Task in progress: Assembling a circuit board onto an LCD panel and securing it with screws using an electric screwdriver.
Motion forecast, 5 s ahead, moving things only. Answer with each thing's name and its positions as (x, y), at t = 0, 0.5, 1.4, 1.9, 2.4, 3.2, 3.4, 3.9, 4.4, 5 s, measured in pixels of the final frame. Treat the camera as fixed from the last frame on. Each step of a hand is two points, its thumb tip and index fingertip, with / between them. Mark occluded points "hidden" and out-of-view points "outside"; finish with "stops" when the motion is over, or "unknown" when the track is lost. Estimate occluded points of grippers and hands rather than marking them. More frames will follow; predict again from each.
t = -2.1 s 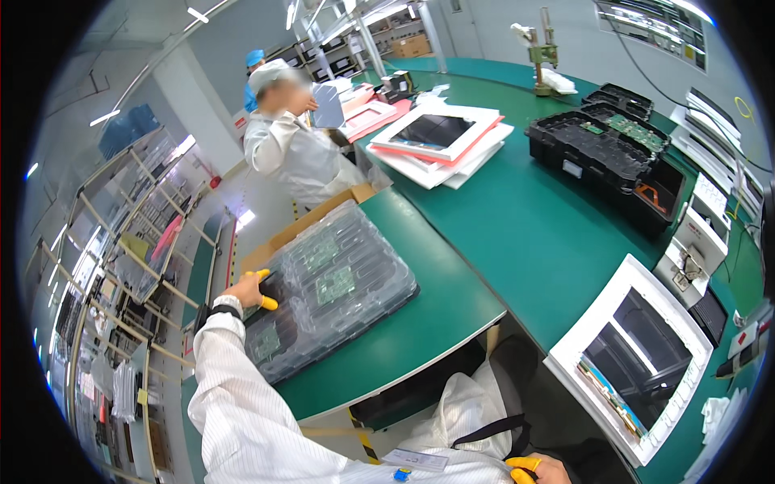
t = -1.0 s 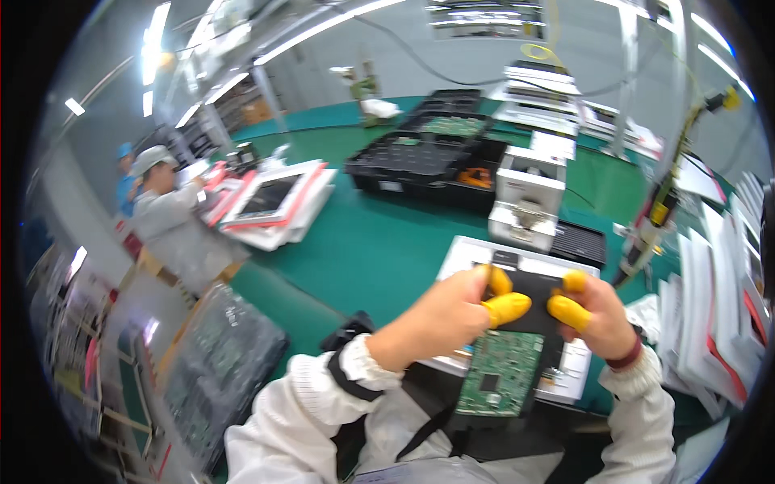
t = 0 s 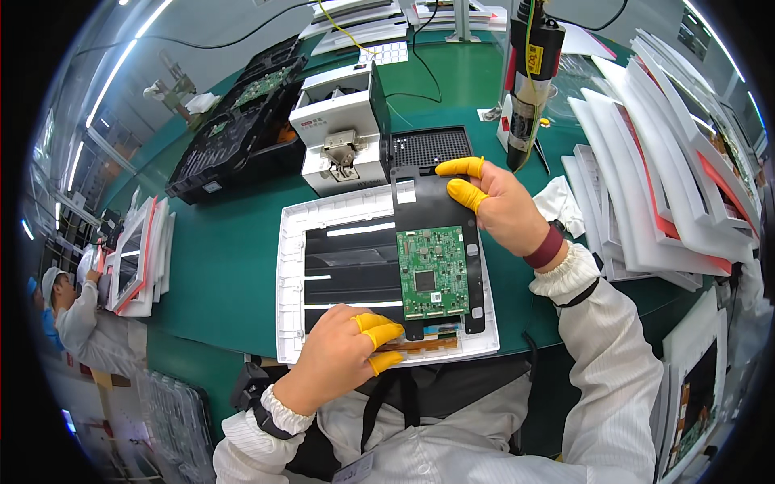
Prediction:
black mounting plate with large green circuit board: (437, 252) (438, 253) (434, 262) (437, 262) (437, 265) (436, 270) stops
left hand: (395, 358)/(397, 332) (399, 354)/(399, 339) (389, 343)/(395, 335) (391, 341)/(398, 331) (397, 342)/(397, 329) (408, 347)/(410, 313) (408, 347)/(409, 313) (408, 348)/(407, 319) (407, 348)/(406, 322) (406, 343)/(407, 315)
right hand: (451, 189)/(442, 178) (451, 192)/(445, 178) (446, 205)/(440, 193) (444, 206)/(439, 196) (443, 208)/(442, 199) (449, 211)/(448, 198) (447, 214)/(447, 204) (443, 220)/(445, 208) (430, 216)/(428, 211) (438, 219)/(427, 213)

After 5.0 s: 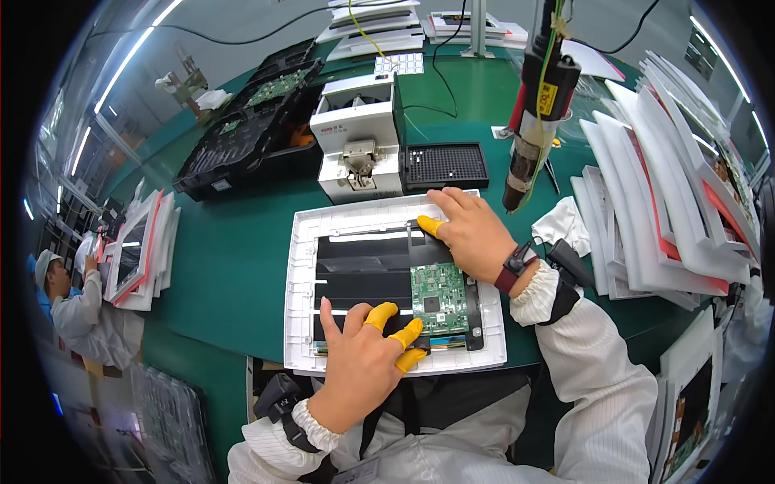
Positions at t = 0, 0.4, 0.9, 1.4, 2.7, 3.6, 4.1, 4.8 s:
small green circuit board: (230, 126) (230, 126) (230, 126) (230, 126) hidden (457, 245) stops
black plastic tray of small circuit boards: (249, 120) (249, 120) (249, 120) (249, 120) (249, 120) (248, 119) (238, 139) (230, 131)
left hand: (414, 355)/(416, 328) (411, 362)/(406, 335) (317, 281)/(312, 255) (226, 140)/(220, 139) (422, 280)/(445, 232) (220, 180)/(213, 171) (196, 217)/(184, 185) (272, 140)/(273, 131)
right hand: (451, 236)/(440, 229) (451, 229)/(439, 218) (466, 242)/(448, 222) (475, 252)/(454, 226) (442, 242)/(432, 201) (456, 227)/(454, 199) (459, 224)/(458, 197) (462, 225)/(461, 197)

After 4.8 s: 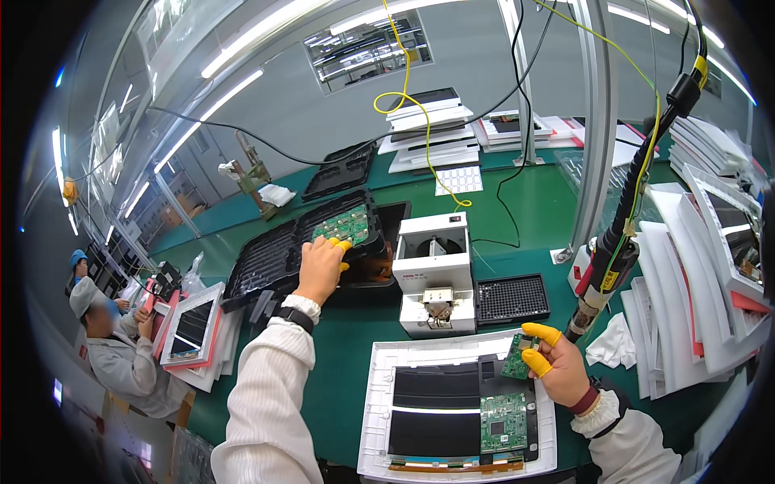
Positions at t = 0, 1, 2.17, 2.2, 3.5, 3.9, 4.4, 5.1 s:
small green circuit board: (521, 356) (522, 354) (511, 349) (513, 350) (507, 347) (521, 340) stops
black plastic tray of small circuit boards: (303, 248) (319, 245) (315, 252) stops
left hand: (345, 260)/(345, 252) (283, 279)/(285, 267) (417, 360)/(418, 335) (447, 371)/(448, 347) (497, 362)/(503, 343) (508, 357)/(515, 340) (509, 356)/(515, 343) (495, 373)/(498, 357)
right hand: (526, 356)/(525, 329) (528, 353)/(527, 327) (520, 350)/(520, 318) (520, 349)/(520, 318) (616, 328)/(620, 314) (589, 315)/(595, 298) (585, 316)/(589, 300) (587, 301)/(582, 261)

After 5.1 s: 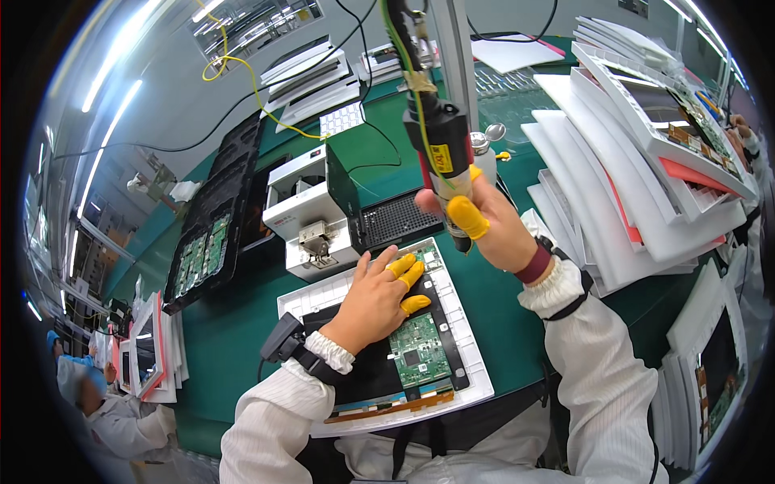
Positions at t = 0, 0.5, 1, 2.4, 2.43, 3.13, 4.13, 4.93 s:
black and red electric screwdriver: (443, 157) (389, 104) (374, 128) (385, 133) (384, 133) (429, 141) (424, 147) (410, 148)
left hand: (405, 301)/(405, 284) (418, 309)/(413, 289) (425, 314)/(415, 293) (417, 314)/(413, 293) (415, 314)/(413, 293) (418, 313)/(411, 292) (408, 314)/(405, 296) (408, 311)/(405, 295)
right hand: (456, 199)/(448, 159) (371, 121)/(363, 125) (355, 143)/(353, 145) (362, 153)/(369, 153) (363, 153)/(369, 153) (403, 162)/(399, 155) (399, 168)/(399, 163) (442, 147)/(389, 153)

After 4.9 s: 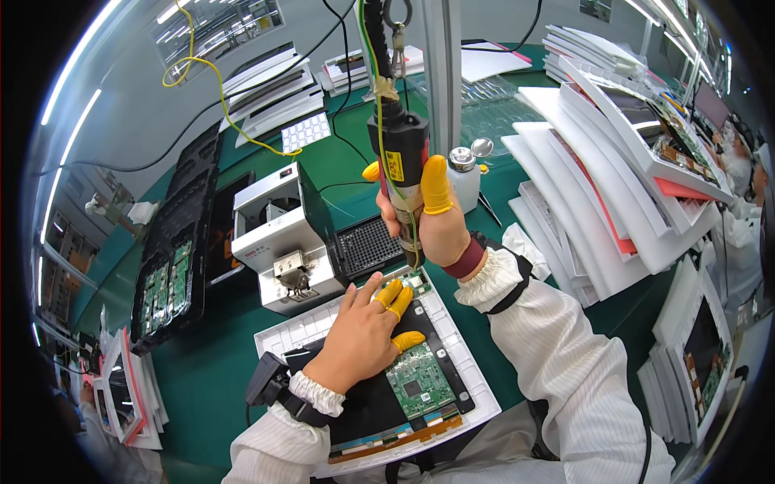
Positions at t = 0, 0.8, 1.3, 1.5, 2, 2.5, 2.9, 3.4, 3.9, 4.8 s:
black and red electric screwdriver: (401, 166) (397, 166) (420, 129) (415, 130) (474, 119) (475, 128) (469, 136) (430, 160) (428, 169) (413, 179)
left hand: (397, 337)/(390, 320) (405, 335)/(392, 319) (402, 338)/(398, 319) (406, 337)/(398, 318) (404, 300)/(391, 274) (394, 287)/(384, 281) (391, 298)/(380, 292) (399, 310)/(394, 292) (394, 328)/(396, 307) (391, 330)/(391, 317)
right hand: (440, 166)/(373, 171) (398, 173)/(376, 179) (417, 129)/(394, 135) (408, 134)/(391, 139) (507, 131)/(416, 129) (490, 136)/(409, 144) (517, 150)/(391, 155) (459, 165)/(366, 187) (433, 175)/(391, 188) (408, 193)/(387, 202)

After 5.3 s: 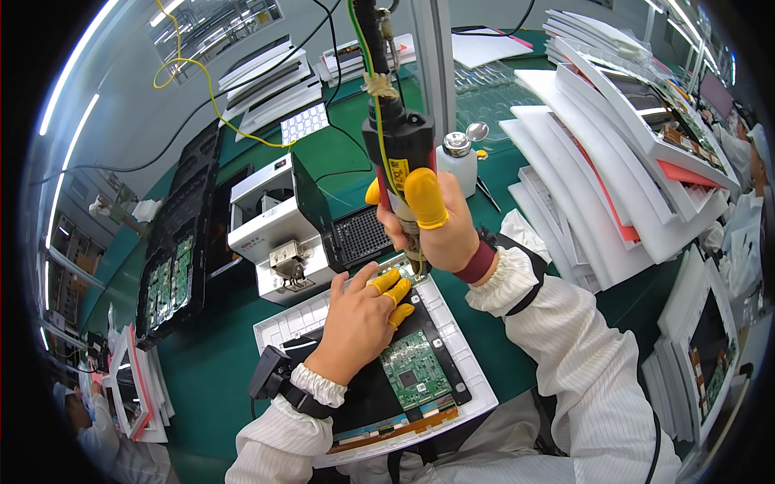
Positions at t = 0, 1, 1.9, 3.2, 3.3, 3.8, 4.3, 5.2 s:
black and red electric screwdriver: (402, 169) (394, 168) (384, 177) (377, 103) (345, 103) (323, 138) (322, 134) (374, 176)
right hand: (394, 185)/(380, 195) (411, 175)/(376, 194) (421, 172)/(380, 203) (351, 123)/(349, 114) (324, 119)/(322, 115) (305, 151)/(304, 155) (305, 153)/(304, 154) (362, 194)/(339, 195)

